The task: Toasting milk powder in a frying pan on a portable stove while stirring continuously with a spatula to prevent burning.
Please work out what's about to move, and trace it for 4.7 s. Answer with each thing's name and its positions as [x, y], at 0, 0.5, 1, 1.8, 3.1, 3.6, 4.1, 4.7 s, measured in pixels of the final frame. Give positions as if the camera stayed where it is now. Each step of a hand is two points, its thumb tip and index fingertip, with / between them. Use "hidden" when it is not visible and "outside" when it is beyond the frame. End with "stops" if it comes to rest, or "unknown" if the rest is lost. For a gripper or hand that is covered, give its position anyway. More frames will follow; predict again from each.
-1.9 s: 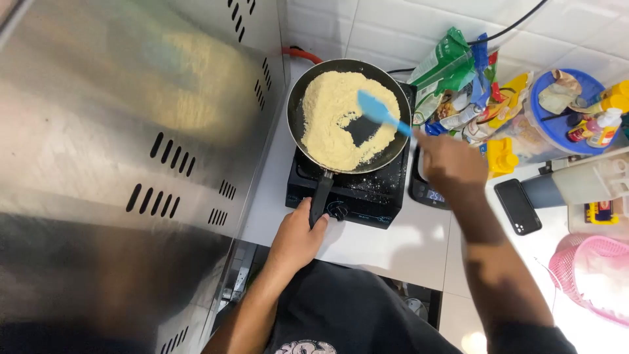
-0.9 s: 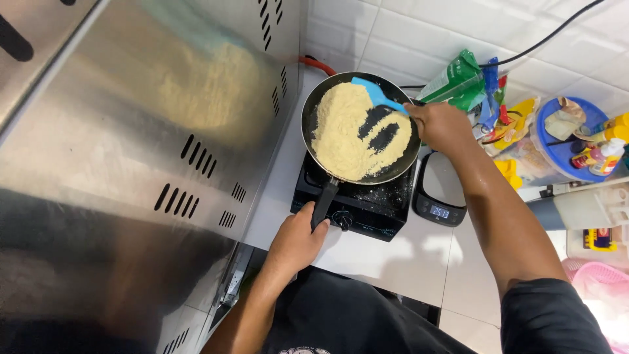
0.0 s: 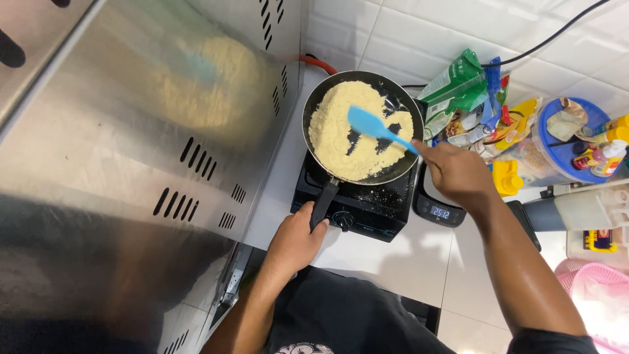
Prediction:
blue silicone spatula: [385, 134] [379, 123] [391, 120] [391, 129] [412, 151] [422, 139] [416, 98] [407, 120]
left hand: [325, 221]/[315, 208] [326, 222]/[314, 208] [336, 224]/[322, 207] [342, 234]/[320, 213] unknown
right hand: [427, 157]/[416, 151] [409, 141]/[400, 132] [416, 140]/[406, 134] [426, 153]/[408, 142] [441, 195]/[431, 176] [449, 180]/[442, 165] [453, 125]/[428, 111] [450, 136]/[430, 123]

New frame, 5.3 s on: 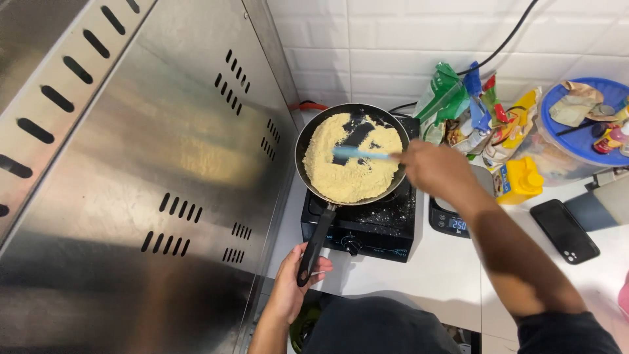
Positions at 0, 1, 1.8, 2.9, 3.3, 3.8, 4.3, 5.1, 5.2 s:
black frying pan: [352, 154] [353, 154] [352, 155] [350, 156] [351, 155] [350, 157] [349, 156] [350, 157] [352, 178]
blue silicone spatula: [369, 155] [397, 154] [386, 189] [345, 152] [352, 191] [367, 144] [367, 151] [384, 153] [391, 173]
left hand: [297, 246]/[319, 247] [312, 248]/[323, 254] [311, 247]/[319, 259] [307, 251]/[314, 264] [307, 252]/[312, 266] [306, 253]/[311, 269] [305, 252]/[310, 268] [327, 261]/[323, 260] [322, 276]/[319, 273]
right hand: [408, 161]/[392, 154] [428, 175]/[415, 165] [414, 217]/[407, 201] [388, 147]/[370, 149] [402, 193]/[380, 190] [396, 156]/[383, 149] [388, 163]/[387, 165] [420, 184]/[411, 168] [426, 201]/[417, 182]

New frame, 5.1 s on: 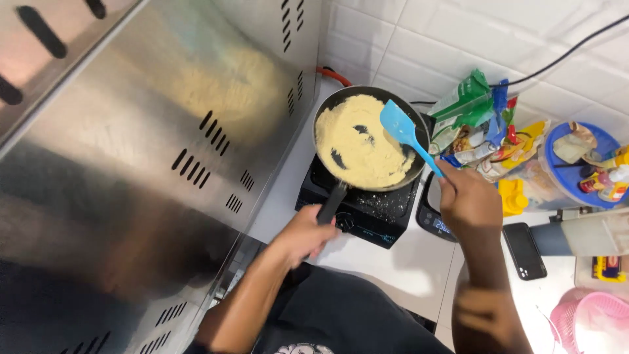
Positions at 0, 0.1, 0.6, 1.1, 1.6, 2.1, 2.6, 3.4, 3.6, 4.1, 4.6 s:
black frying pan: [371, 139] [369, 160] [378, 138] [382, 135] [373, 142] [370, 138] [370, 136] [369, 139] [369, 137] [369, 140] [367, 143]
blue silicone spatula: [415, 144] [421, 164] [439, 171] [452, 180] [428, 152] [368, 188] [363, 183] [376, 188] [386, 154] [387, 163] [403, 136]
left hand: [336, 235]/[331, 233] [329, 249]/[326, 245] [338, 246]/[336, 241] [343, 239]/[340, 236] [332, 243]/[334, 238] [322, 236]/[326, 231] [324, 235]/[327, 229] [322, 237]/[326, 230] [326, 231]/[327, 227] [324, 224]/[324, 223] [316, 231]/[318, 223]
right hand: [443, 182]/[436, 164] [449, 199]/[444, 179] [470, 223]/[466, 201] [480, 231]/[477, 211] [460, 191]/[448, 174] [426, 204]/[400, 195] [417, 209]/[388, 194] [428, 205]/[402, 197] [431, 180]/[411, 169] [429, 182]/[414, 171] [434, 155]/[418, 144]

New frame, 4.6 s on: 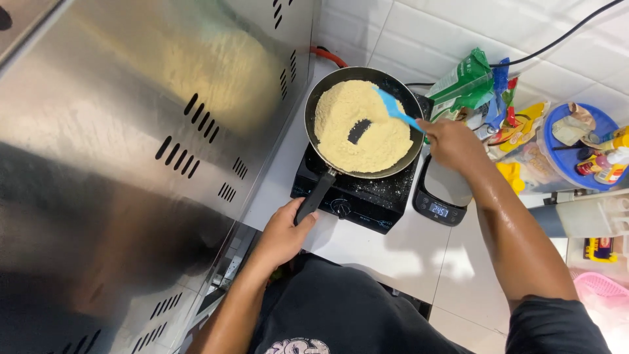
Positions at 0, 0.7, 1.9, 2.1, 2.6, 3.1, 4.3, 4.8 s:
blue silicone spatula: [401, 115] [413, 124] [416, 112] [420, 141] [383, 143] [381, 94] [393, 166] [383, 124]
left hand: [312, 215]/[313, 207] [311, 216]/[314, 208] [314, 211]/[309, 205] [313, 212]/[308, 206] [312, 211]/[305, 202] [310, 213]/[310, 205] [314, 211]/[312, 219] [312, 215]/[309, 209]
right hand: [433, 135]/[416, 124] [445, 153]/[428, 136] [450, 148]/[435, 132] [448, 175]/[434, 160] [425, 176]/[411, 167] [417, 113]/[399, 102] [460, 175]/[428, 168] [420, 146]/[408, 142]

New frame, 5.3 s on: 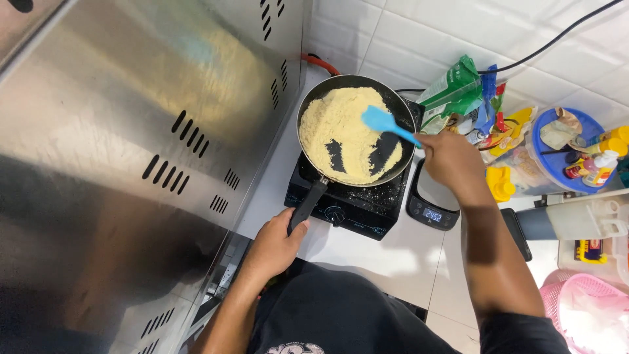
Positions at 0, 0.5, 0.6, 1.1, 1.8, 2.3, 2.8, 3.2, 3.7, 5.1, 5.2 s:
black frying pan: [356, 131] [356, 129] [357, 129] [357, 130] [359, 136] [382, 103] [380, 119] [368, 119] [367, 123] [364, 119] [362, 120]
blue silicone spatula: [395, 129] [398, 135] [377, 144] [385, 134] [433, 144] [529, 165] [525, 165] [507, 167] [415, 93] [428, 115] [428, 128]
left hand: [305, 223]/[301, 216] [303, 223]/[302, 218] [302, 222]/[302, 218] [303, 222]/[306, 223] [322, 238]/[318, 235] [348, 219]/[343, 211] [342, 229]/[339, 221] [335, 221]/[332, 213] stops
right hand: [425, 147]/[409, 138] [426, 160]/[412, 152] [411, 164]/[396, 160] [423, 174]/[409, 158] [451, 193]/[448, 175] [529, 226]/[540, 204] [522, 225]/[536, 201] [511, 221]/[521, 198] [468, 116]/[443, 100] [481, 122]/[447, 111] [481, 132]/[444, 127]

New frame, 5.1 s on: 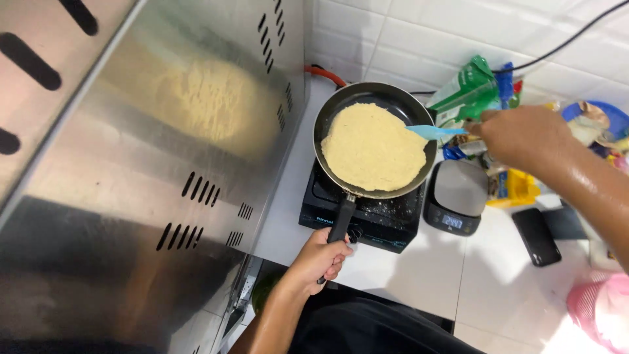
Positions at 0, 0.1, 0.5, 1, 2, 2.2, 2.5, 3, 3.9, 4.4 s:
blue silicone spatula: [442, 132] [444, 146] [414, 111] [419, 155] [392, 152] [425, 183] [393, 173] [420, 122] [384, 166] [443, 138]
left hand: [349, 251]/[345, 245] [349, 252]/[346, 245] [348, 250]/[344, 246] [354, 250]/[353, 243] [348, 245]/[344, 242] [344, 245]/[341, 236] [340, 244]/[344, 232] [344, 256]/[334, 238] unknown
right hand: [501, 138]/[462, 127] [502, 151]/[460, 143] [454, 123]/[455, 124] [452, 154]/[457, 171] [447, 147]/[443, 155] [510, 172]/[453, 170] [444, 172]/[419, 169] [448, 142]/[436, 131] [431, 193]/[420, 190] [465, 172]/[459, 157]

